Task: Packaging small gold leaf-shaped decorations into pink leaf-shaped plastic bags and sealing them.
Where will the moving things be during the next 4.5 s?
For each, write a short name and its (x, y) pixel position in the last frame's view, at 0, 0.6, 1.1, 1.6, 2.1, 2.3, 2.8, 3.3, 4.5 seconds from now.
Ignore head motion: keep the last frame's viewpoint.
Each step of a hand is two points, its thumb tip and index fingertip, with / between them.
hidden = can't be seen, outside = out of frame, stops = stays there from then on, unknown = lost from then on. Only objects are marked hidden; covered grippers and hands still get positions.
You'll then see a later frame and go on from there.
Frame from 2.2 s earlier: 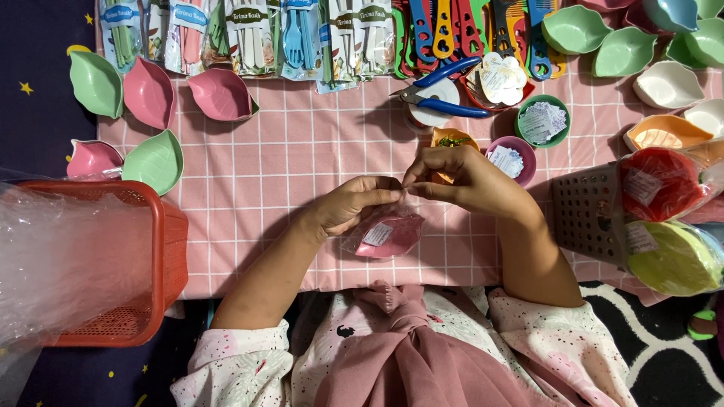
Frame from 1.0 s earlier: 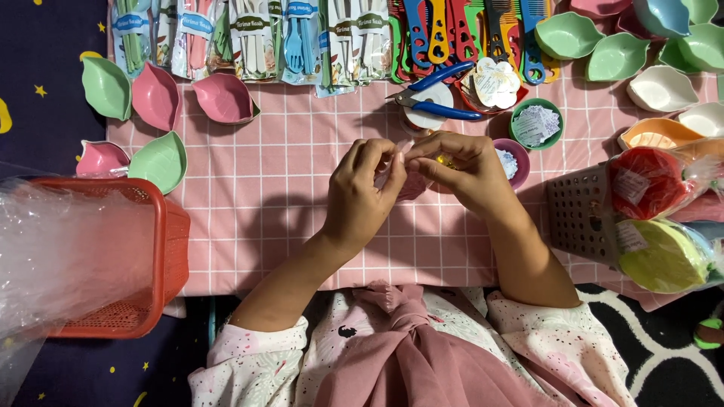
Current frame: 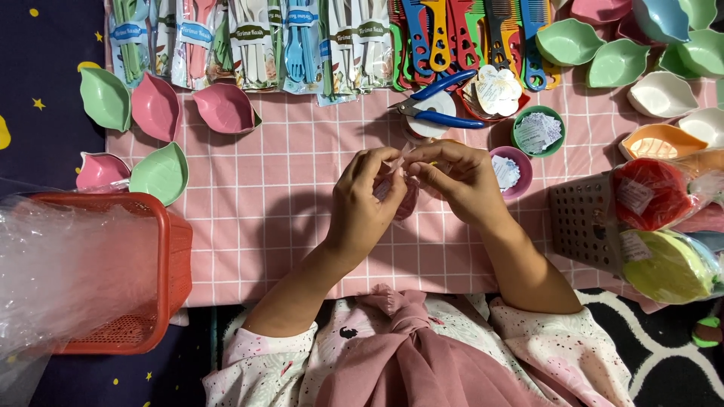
pink leaf-shaped dish in clear bag: (404, 197) (410, 200) (406, 191) (407, 194) (406, 200) (401, 198) (393, 179) (393, 162) (403, 156)
right hand: (403, 170)/(400, 157) (413, 166)/(414, 140) (401, 172)/(405, 159) (399, 173)/(399, 163) (408, 167)/(400, 156) (411, 166)/(399, 153) (407, 174)/(408, 164) (409, 175)/(404, 167) (410, 173)/(415, 166)

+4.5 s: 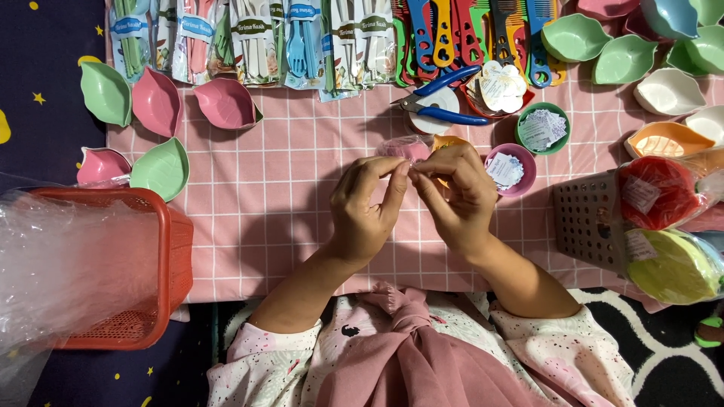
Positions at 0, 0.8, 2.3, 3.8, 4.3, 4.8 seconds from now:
pink leaf-shaped dish in clear bag: (405, 154) (412, 155) (386, 185) (375, 194) (368, 190) (369, 189)
left hand: (405, 166)/(405, 161) (399, 164)/(402, 159) (387, 154)/(404, 159) (358, 138)/(374, 156) stops
right hand: (412, 171)/(417, 163) (409, 175)/(404, 170) (406, 178)/(413, 150) (423, 163)/(421, 160) (467, 153)/(465, 149) (464, 158)/(469, 152)

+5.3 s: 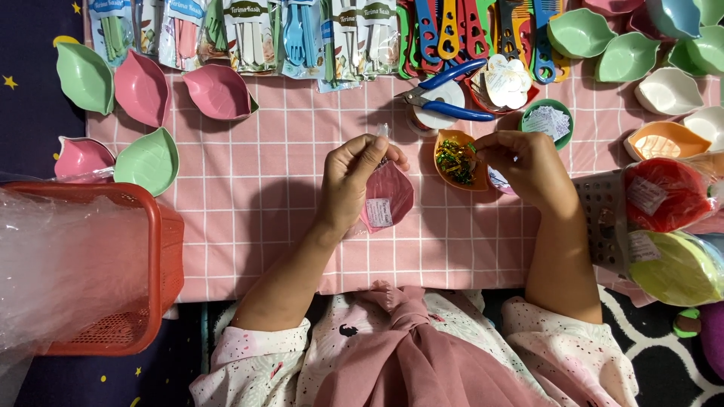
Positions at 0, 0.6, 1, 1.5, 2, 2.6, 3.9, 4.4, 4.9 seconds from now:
pink leaf-shaped dish in clear bag: (386, 194) (386, 194) (385, 195) (387, 194) (388, 194) (389, 195) (397, 205) stops
left hand: (386, 140)/(400, 159) (388, 139)/(401, 160) (389, 140)/(401, 160) (390, 139)/(402, 159) (391, 140)/(404, 160) (395, 141)/(407, 161) (420, 162)/(426, 178) stops
right hand: (479, 154)/(472, 148) (455, 155)/(455, 149) (467, 154)/(463, 149) (473, 158)/(462, 143) (461, 168)/(460, 163) (464, 166)/(464, 160) (453, 175)/(460, 156) (460, 161)/(464, 154) (472, 157)/(471, 151)

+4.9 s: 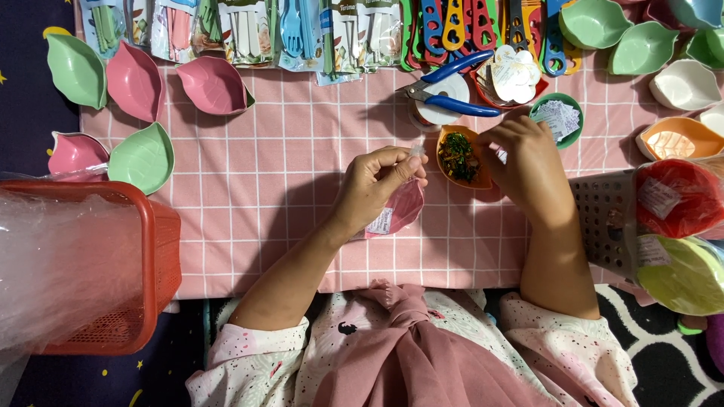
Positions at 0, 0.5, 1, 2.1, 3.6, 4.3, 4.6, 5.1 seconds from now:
pink leaf-shaped dish in clear bag: (397, 206) (396, 207) (399, 207) (401, 210) (407, 190) (422, 203) (430, 205) (423, 205)
small gold decoration: hidden hidden hidden (464, 160) (444, 166) (421, 169) (425, 164) (431, 164)
left hand: (421, 160)/(428, 176) (420, 160)/(427, 176) (423, 162)/(429, 178) (426, 165)/(431, 182) (416, 160)/(420, 171) (424, 159)/(428, 172) (426, 168)/(433, 162) (426, 165)/(432, 162)
right hand: (476, 154)/(475, 147) (464, 160)/(470, 152) (474, 150)/(473, 141) (471, 161)/(464, 151) (446, 165)/(445, 167) (424, 171)/(422, 169) (429, 169)/(430, 164) (434, 165)/(436, 163)

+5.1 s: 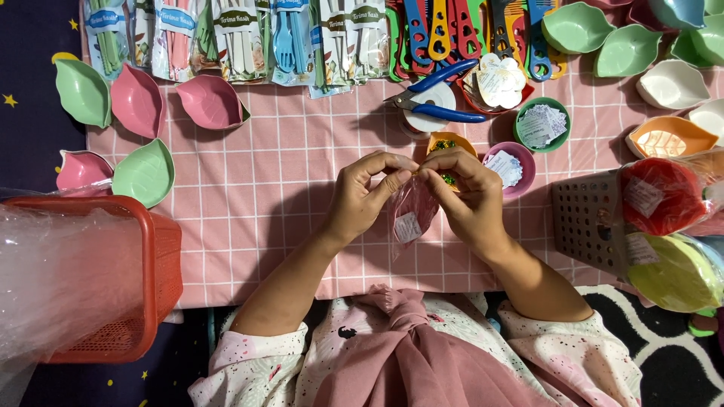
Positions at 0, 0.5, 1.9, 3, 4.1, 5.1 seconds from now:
pink leaf-shaped dish in clear bag: (412, 210) (409, 204) (416, 187) (415, 191) (406, 196) (419, 213)
left hand: (413, 171)/(419, 169) (410, 170)/(417, 164) (418, 192)/(418, 180) (420, 180)/(417, 175) (428, 187)/(421, 186) (432, 190)/(436, 184)
right hand: (421, 171)/(423, 169) (417, 175)/(414, 169) (428, 188)/(435, 188) (435, 171)/(427, 166) (412, 181)/(423, 169) (429, 178)/(428, 173)

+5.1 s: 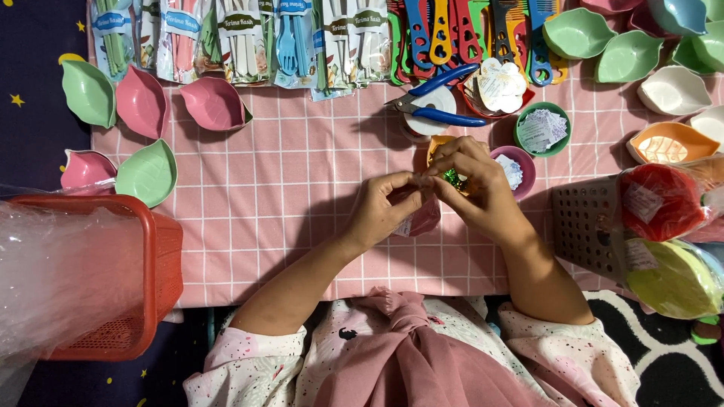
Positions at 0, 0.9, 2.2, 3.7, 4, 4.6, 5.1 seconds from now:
pink leaf-shaped dish in clear bag: (419, 215) (414, 210) (426, 200) (406, 198) (405, 199) (408, 205) (411, 208)
left hand: (432, 192)/(437, 186) (430, 186)/(434, 178) (410, 168)/(410, 170) (418, 179)/(417, 168) (419, 181)/(417, 174) (424, 190)/(421, 184) (426, 195)/(425, 184)
right hand: (428, 180)/(428, 175) (448, 162)/(438, 154) (403, 184)/(419, 177) (422, 174)/(422, 170) (416, 177)/(418, 167) (410, 182)/(415, 171) (415, 179)/(415, 179)

